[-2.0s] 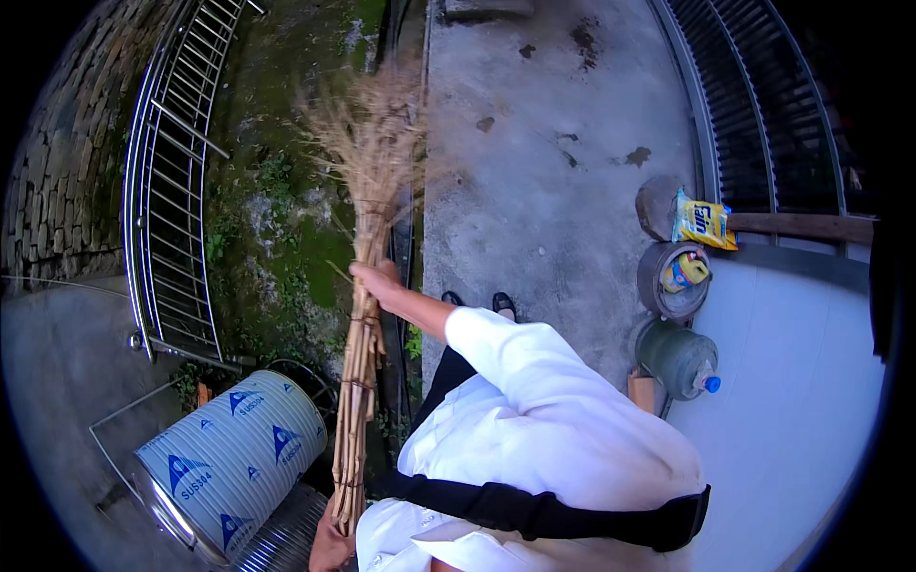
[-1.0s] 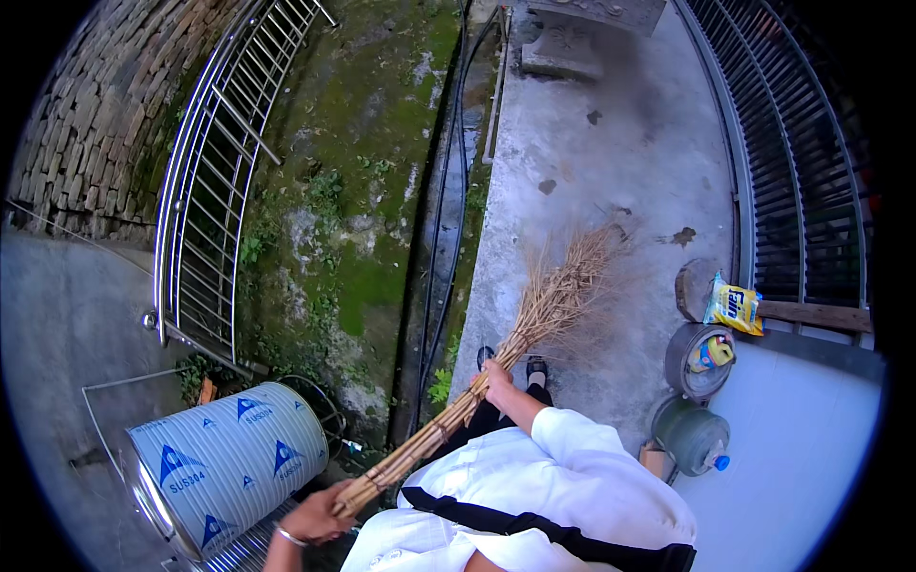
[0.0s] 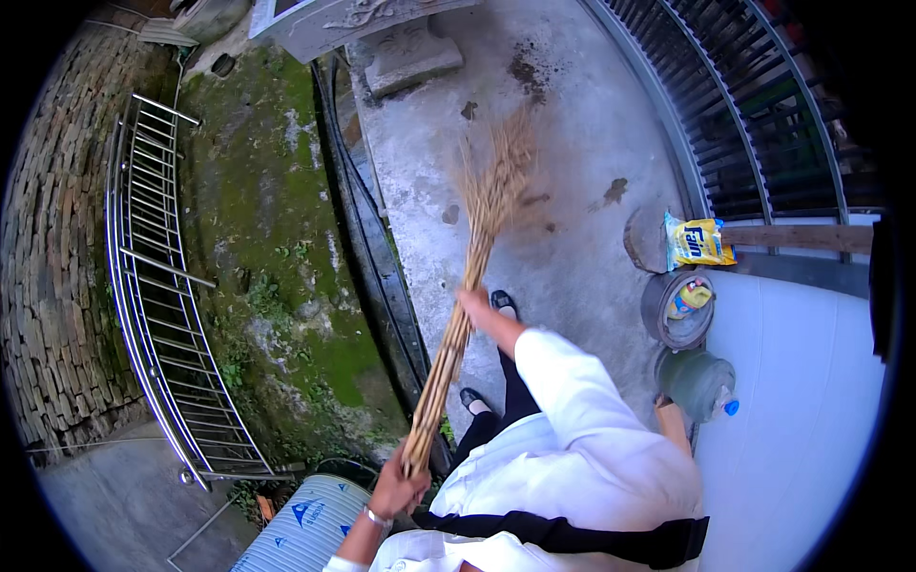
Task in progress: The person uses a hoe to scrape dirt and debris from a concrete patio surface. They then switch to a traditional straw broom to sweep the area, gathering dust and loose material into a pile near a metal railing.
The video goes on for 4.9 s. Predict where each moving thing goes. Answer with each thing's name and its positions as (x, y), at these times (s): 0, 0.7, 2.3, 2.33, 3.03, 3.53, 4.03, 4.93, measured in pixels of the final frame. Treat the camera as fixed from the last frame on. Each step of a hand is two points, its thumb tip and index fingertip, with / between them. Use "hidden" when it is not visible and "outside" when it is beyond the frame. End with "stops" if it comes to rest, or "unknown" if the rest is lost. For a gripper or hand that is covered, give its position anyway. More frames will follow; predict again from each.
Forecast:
straw broom: (471, 286) (480, 254) (558, 150) (559, 148) (571, 108) (575, 149) (552, 243) (533, 187)
left hand: (429, 477)/(418, 443) (437, 460)/(423, 419) (544, 353)/(513, 299) (548, 358)/(515, 304) (602, 295)/(571, 248) (582, 345)/(558, 299) (561, 468)/(536, 447) (565, 359)/(531, 332)
right hand: (451, 294)/(455, 294) (462, 282)/(470, 283) (531, 169)/(532, 174) (531, 169)/(531, 174) (549, 122)/(550, 126) (562, 169)/(560, 176) (536, 297)/(549, 294) (520, 222)/(532, 225)

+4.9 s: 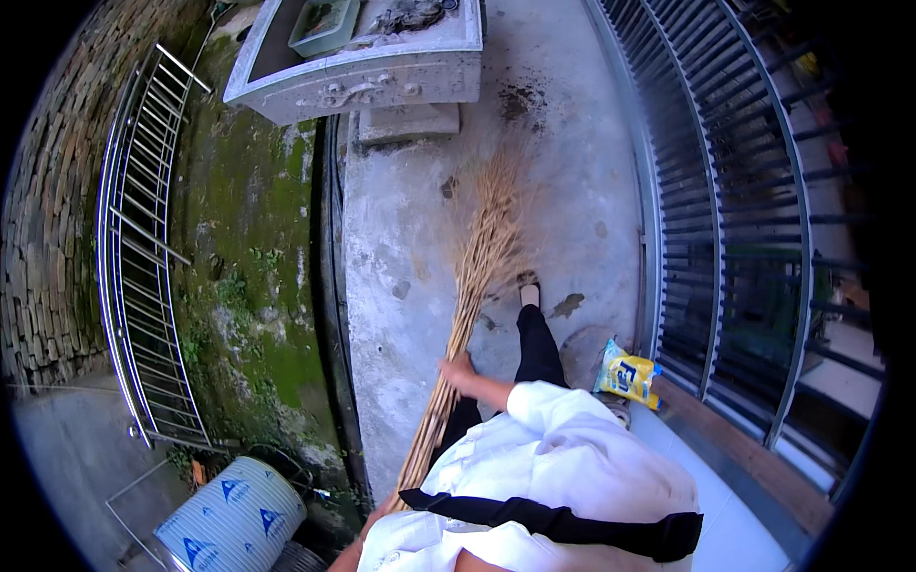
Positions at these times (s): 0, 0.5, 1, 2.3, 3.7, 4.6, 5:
straw broom: (458, 340) (527, 266) (533, 195) (533, 199) (510, 165) (530, 135) (537, 185)
left hand: (414, 503)/(402, 472) (487, 484)/(471, 446) (528, 361)/(504, 326) (528, 371)/(502, 339) (541, 375)/(497, 338) (510, 330)/(478, 282) (546, 357)/(508, 316)
right hand: (439, 362)/(454, 360) (503, 302)/(523, 292) (518, 201)/(519, 209) (510, 234)/(514, 241) (495, 187)/(501, 190) (507, 158)/(521, 161) (517, 226)/(532, 225)

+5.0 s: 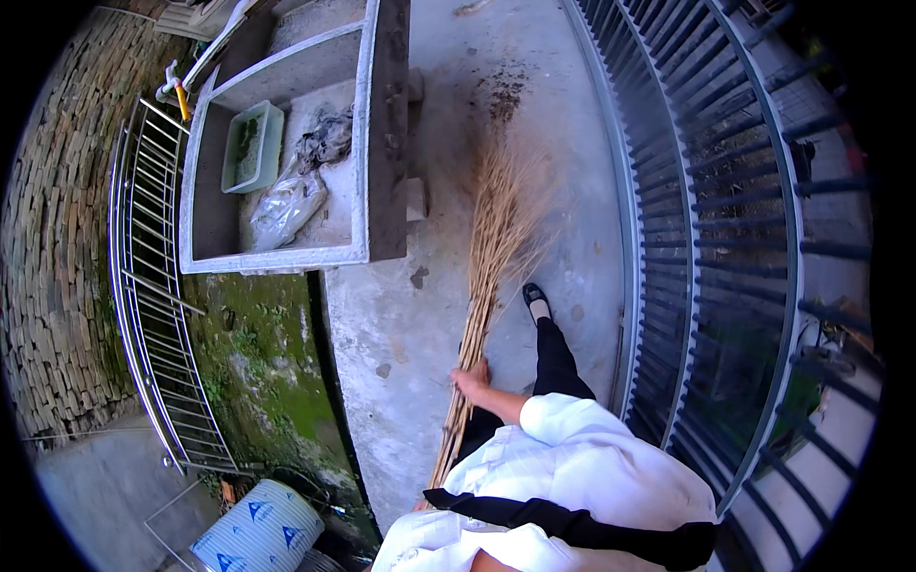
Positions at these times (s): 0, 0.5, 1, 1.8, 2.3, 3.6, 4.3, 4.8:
straw broom: (474, 336) (498, 218) (512, 203) (508, 256) (527, 284) (484, 166) (496, 162) (502, 259)
left hand: (442, 514)/(420, 480) (507, 444)/(473, 402) (516, 421)/(483, 381) (501, 474)/(474, 438) (499, 479)/(483, 441) (497, 340)/(476, 330) (527, 337)/(502, 333) (505, 455)/(479, 448)
right hand: (456, 370)/(475, 362) (482, 242)/(493, 239) (494, 220)/(509, 219) (493, 284)/(503, 284) (515, 302)/(519, 302) (470, 182)/(472, 183) (481, 192)/(486, 196) (489, 301)/(496, 309)

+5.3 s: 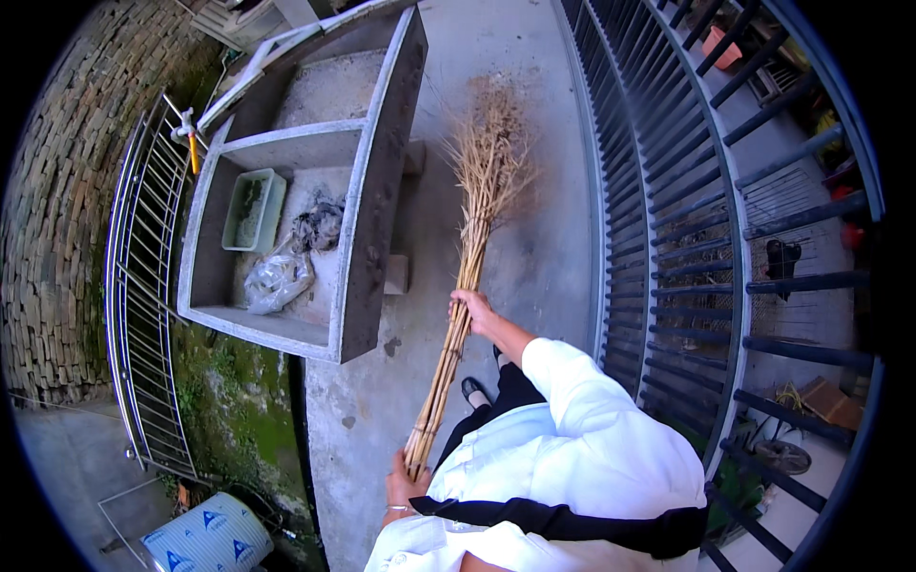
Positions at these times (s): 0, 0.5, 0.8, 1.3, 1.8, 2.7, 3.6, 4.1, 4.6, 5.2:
straw broom: (468, 279) (466, 178) (465, 103) (449, 26) outside outside outside outside stops
left hand: (429, 468)/(406, 448) (359, 404)/(329, 365) (383, 314)/(325, 281) (365, 147)/(334, 138) outside outside outside outside outside outside
right hand: (453, 294)/(455, 298) (465, 162)/(454, 177) (458, 95)/(453, 105) (443, 24)/(441, 33) outside outside outside outside stops

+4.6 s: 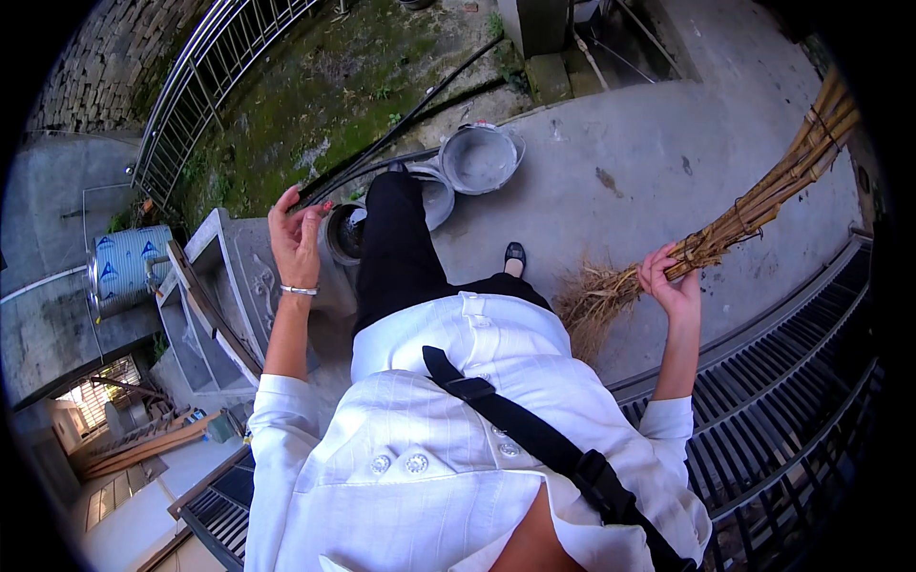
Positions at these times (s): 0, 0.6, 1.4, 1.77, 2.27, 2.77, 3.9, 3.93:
straw broom: (694, 253) (699, 263) (699, 257) (681, 244) (686, 355) (573, 421) (373, 382) (375, 380)
left hand: (313, 212)/(295, 191) (303, 179)/(287, 157) (340, 172)/(322, 141) (809, 225)/(817, 124) unknown
right hand: (689, 249)/(651, 258) (697, 262)/(657, 263) (684, 266)/(666, 256) (677, 291)/(663, 273) (672, 288)/(695, 321) (619, 392)/(625, 408) (396, 371)/(393, 363) (401, 370)/(398, 362)

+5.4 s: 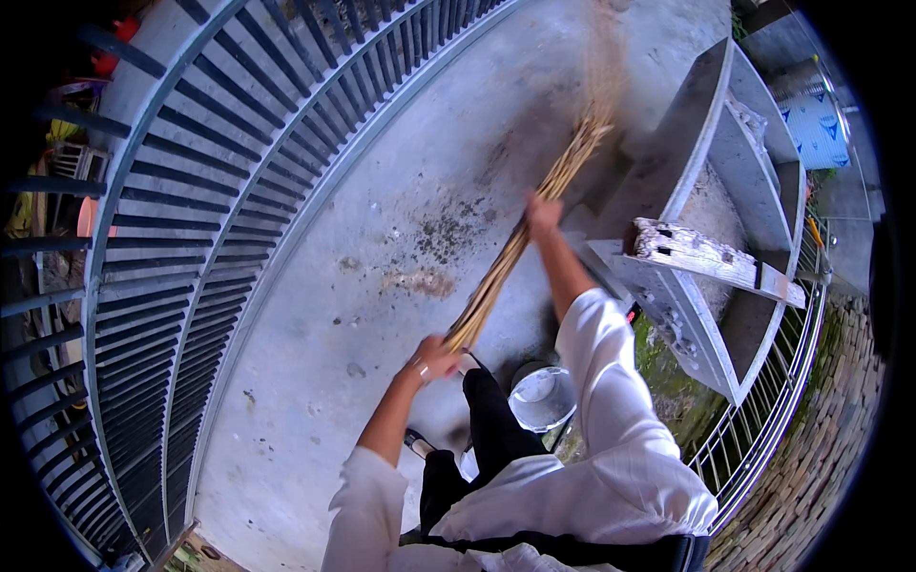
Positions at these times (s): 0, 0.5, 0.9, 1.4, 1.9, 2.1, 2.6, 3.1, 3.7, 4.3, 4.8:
straw broom: (544, 200) (484, 302) (419, 414) (432, 416) (386, 463) (404, 446) (388, 450) (436, 412) (396, 479) (374, 452) (423, 408)
left hand: (460, 361)/(454, 370) (421, 474)/(415, 480) (374, 557)/(371, 555) (384, 532)/(381, 534) outside (350, 568)/(348, 566) outside (399, 545)/(397, 548) outside (373, 556)/(369, 547) (384, 532)/(382, 525)
right hand: (532, 201)/(538, 211) (456, 327)/(462, 336) (387, 448)/(407, 445) (413, 416)/(420, 420) (353, 506)/(361, 505) (362, 496)/(369, 495) (365, 482)/(372, 483) (424, 417)/(427, 423) (363, 528)/(368, 527) (355, 496)/(364, 493) (390, 431)/(403, 430)

